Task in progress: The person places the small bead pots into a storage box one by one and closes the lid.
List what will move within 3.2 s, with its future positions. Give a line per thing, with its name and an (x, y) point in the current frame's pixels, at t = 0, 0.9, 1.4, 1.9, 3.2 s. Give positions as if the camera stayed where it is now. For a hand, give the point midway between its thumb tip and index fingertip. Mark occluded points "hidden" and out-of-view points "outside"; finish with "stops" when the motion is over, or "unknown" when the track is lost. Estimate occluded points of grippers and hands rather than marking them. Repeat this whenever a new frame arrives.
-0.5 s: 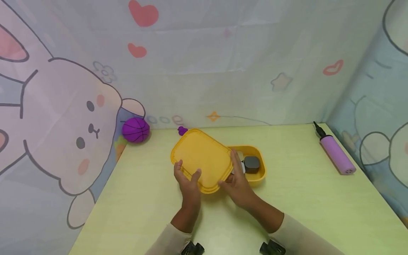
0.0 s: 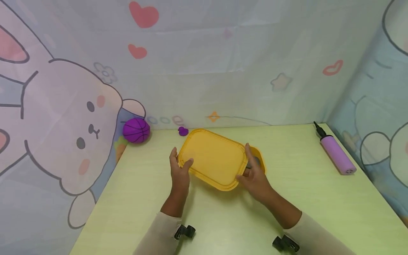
yellow plastic box lid: (214, 159) (232, 146) (234, 145) (232, 150) (232, 160)
left hand: (182, 151) (198, 143) (199, 148) (200, 152) (203, 163)
right hand: (239, 158) (258, 140) (259, 141) (254, 148) (249, 166)

